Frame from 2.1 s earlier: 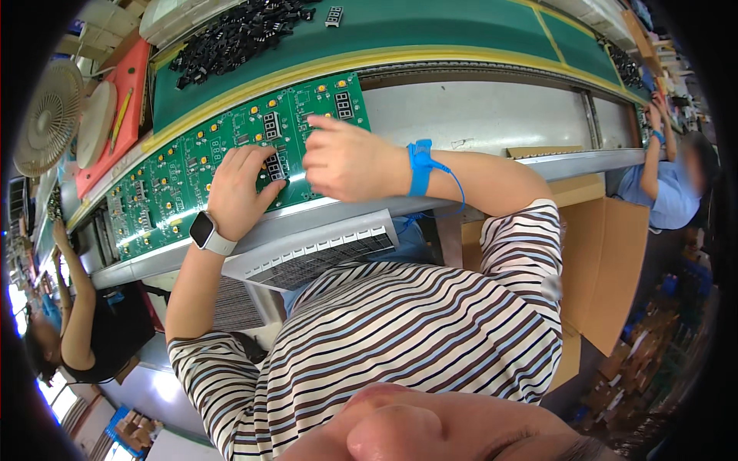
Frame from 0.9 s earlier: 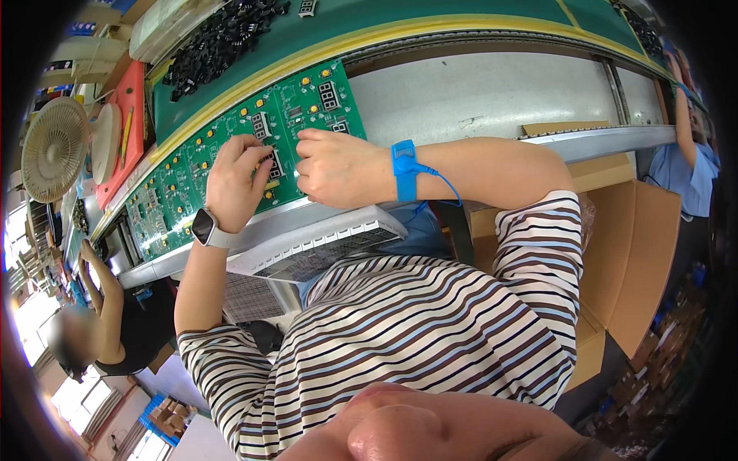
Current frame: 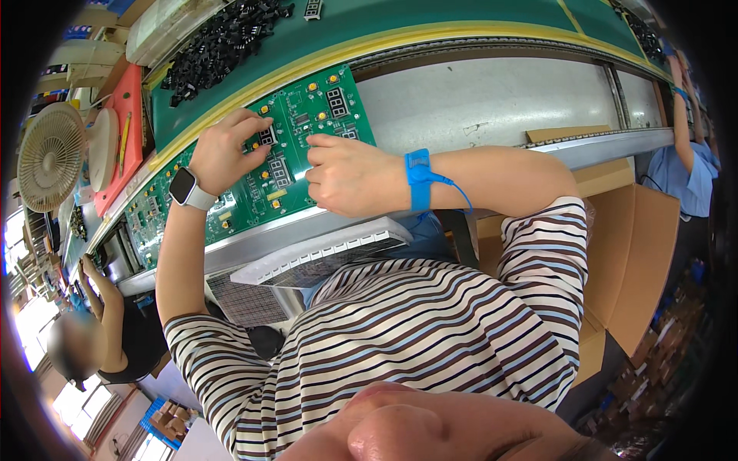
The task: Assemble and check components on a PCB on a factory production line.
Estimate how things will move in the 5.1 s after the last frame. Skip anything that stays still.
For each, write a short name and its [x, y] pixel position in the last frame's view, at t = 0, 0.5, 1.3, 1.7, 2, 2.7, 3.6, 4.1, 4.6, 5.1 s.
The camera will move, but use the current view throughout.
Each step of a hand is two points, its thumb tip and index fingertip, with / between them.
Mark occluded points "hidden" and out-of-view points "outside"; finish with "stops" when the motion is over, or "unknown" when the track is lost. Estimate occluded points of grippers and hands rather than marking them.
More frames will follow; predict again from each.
foam sheet of digit displays: [325, 254] [325, 254] [325, 254] [325, 254] [325, 254] [325, 254] [338, 246] [340, 246] [335, 244] [330, 253]
left hand: [261, 150]/[267, 123] [267, 143]/[272, 119] [314, 125]/[328, 95] [316, 123]/[326, 101] [318, 124]/[328, 102] [296, 107]/[317, 82] [298, 267]/[293, 245] [304, 276]/[293, 251] [294, 271]/[271, 262] [290, 287]/[269, 287]
right hand: [327, 198]/[333, 191] [329, 195]/[329, 191] [371, 186]/[373, 181] [370, 190]/[369, 184] [377, 191]/[374, 183] [371, 165]/[355, 160] [324, 277]/[294, 275] [316, 270]/[288, 270] [311, 265]/[284, 264] [312, 279]/[283, 281]

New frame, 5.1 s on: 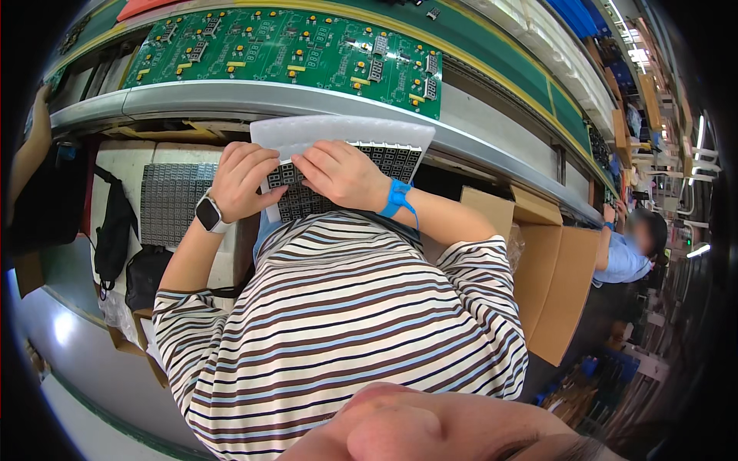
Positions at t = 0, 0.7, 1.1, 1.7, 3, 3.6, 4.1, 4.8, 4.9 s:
three-digit LED display: hidden [305, 36] [300, 40] [297, 54] [322, 68] [322, 69] [307, 67] stops
three-digit LED display: hidden [291, 38] [292, 43] [294, 59] [296, 53] [297, 59] [301, 48] [284, 34] [284, 35]
three-digit LED display: hidden [276, 40] [283, 47] hidden hidden hidden [294, 53] hidden hidden
left hand: [279, 182]/[277, 157] [302, 55]/[300, 27] [295, 53]/[294, 30] [295, 69]/[296, 44] [296, 64]/[295, 41] [291, 67]/[294, 45] [296, 70]/[303, 33] [277, 12]/outside [278, 13]/outside
right hand: [311, 182]/[296, 159] [317, 57]/[310, 23] [330, 45]/[330, 24] [334, 53]/[335, 36] [333, 81]/[328, 62] [334, 83]/[330, 63] [317, 67]/[311, 45] [287, 43]/[286, 25] [287, 43]/[286, 26]

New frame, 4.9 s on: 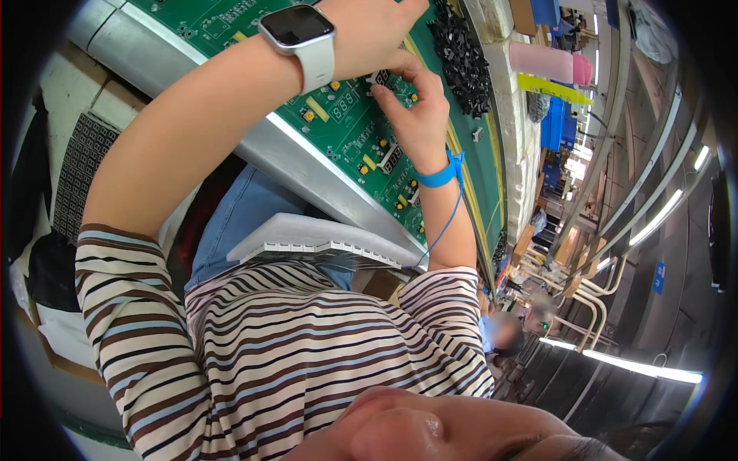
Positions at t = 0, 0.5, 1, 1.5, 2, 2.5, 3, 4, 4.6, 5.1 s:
small black component: hidden hidden hidden hidden hidden hidden hidden [462, 106] [437, 129] [409, 156]
small black component: hidden hidden hidden hidden hidden hidden hidden hidden [448, 70] [416, 123]
left hand: [410, 61]/[405, 8] [403, 59]/[388, 27] [403, 66]/[388, 33] [401, 75]/[417, 17] [401, 130]/[445, 55] [378, 69]/[381, 60] [376, 80]/[383, 70] [379, 67]/[388, 57] [431, 64]/[437, 57] [388, 104]/[401, 96]
right hand: [376, 90]/[393, 72] [373, 89]/[393, 72] [376, 89]/[396, 76] [384, 92]/[403, 70] [380, 130]/[395, 89] [353, 135]/[369, 99] [357, 137]/[372, 104] [448, 99]/[460, 98] [447, 139]/[452, 126] [386, 156]/[394, 149]

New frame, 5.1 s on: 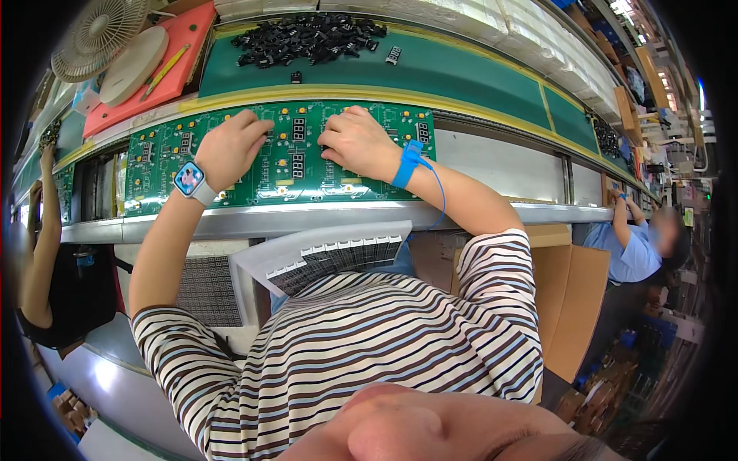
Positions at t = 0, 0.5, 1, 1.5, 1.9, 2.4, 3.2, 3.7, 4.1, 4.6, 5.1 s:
green circuit board panel: [383, 153] [383, 153] [383, 153] [383, 153] [383, 153] [383, 153] [383, 153] [383, 153] [428, 152] [502, 162] [581, 180]
green circuit board panel: [261, 154] [261, 154] [261, 154] [261, 154] [261, 154] [261, 154] [261, 154] [261, 154] [306, 148] [421, 148] [546, 176]
green circuit board panel: [159, 168] [159, 168] [159, 168] [159, 168] [159, 168] [159, 168] [159, 168] [159, 168] [159, 168] [173, 163] [243, 154]
small black component: [268, 135] [253, 154] [261, 152] [274, 151] [288, 144] [278, 160] [278, 160] [278, 160] [278, 160] [278, 160] hidden
small black component: [296, 77] [296, 77] [310, 81] [409, 121] [405, 139] [408, 140] hidden hidden [440, 152] [440, 152] hidden
small black component: hidden hidden hidden hidden hidden [260, 65] [211, 157] [215, 154] [258, 148] [385, 144] hidden
left hand: [261, 137]/[267, 122] [263, 156]/[265, 144] [265, 155]/[267, 143] [264, 154]/[267, 142] [264, 152]/[266, 137] [262, 67]/[257, 59] [210, 162]/[215, 149] [213, 158]/[217, 147] [255, 156]/[260, 141] [133, 175]/[125, 158] [187, 168]/[184, 148]
right hand: [326, 156]/[323, 146] [322, 142]/[313, 132] [307, 88]/[309, 80] [402, 127]/[400, 111] [407, 146]/[402, 136] [407, 147]/[408, 134] [378, 158]/[373, 134] [339, 179]/[332, 159] [263, 229]/[248, 214] [364, 198]/[354, 186] [446, 100]/[445, 87]

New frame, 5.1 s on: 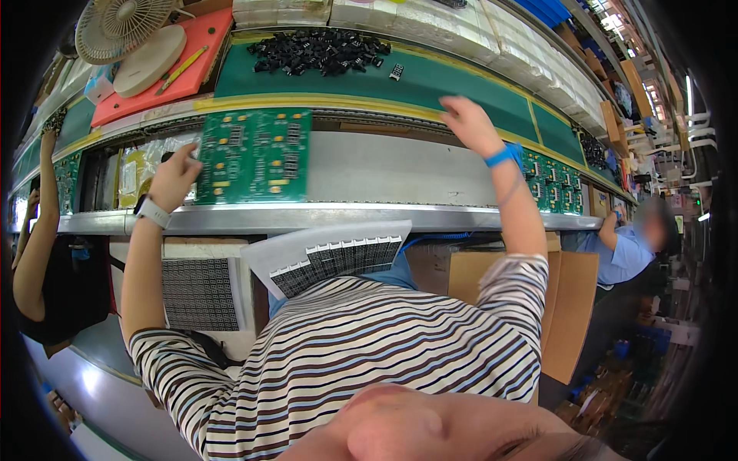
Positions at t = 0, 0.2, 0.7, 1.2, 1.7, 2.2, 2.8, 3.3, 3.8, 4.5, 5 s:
green circuit board panel: [254, 156] [314, 155] [326, 156] [326, 155] [328, 154] [332, 155] [334, 154] stops
three-digit LED display: [397, 71] [399, 73] [328, 160] [321, 167] stops
small black component: hidden hidden hidden hidden hidden hidden hidden [286, 71] [287, 72] [286, 149] [288, 147]
small black component: hidden hidden hidden hidden hidden hidden hidden [380, 60] [385, 79] [351, 149] [353, 149]
left hand: [197, 165]/[195, 145] [257, 161]/[256, 140] [287, 164]/[273, 163] [291, 166]/[280, 167] [294, 165]/[282, 166] [296, 165]/[284, 167] [295, 165]/[285, 169] [285, 76]/[282, 68] [291, 75]/[284, 64] [282, 156]/[288, 141] [286, 153]/[292, 140]
right hand: [443, 115]/[442, 103] [393, 76]/[398, 57] [333, 178]/[323, 149] [333, 180]/[323, 154] [332, 180]/[324, 154] [333, 180]/[326, 155] [336, 171]/[330, 150] [376, 64]/[376, 55] [378, 84]/[379, 75] [351, 156]/[348, 148] [349, 157]/[348, 143]

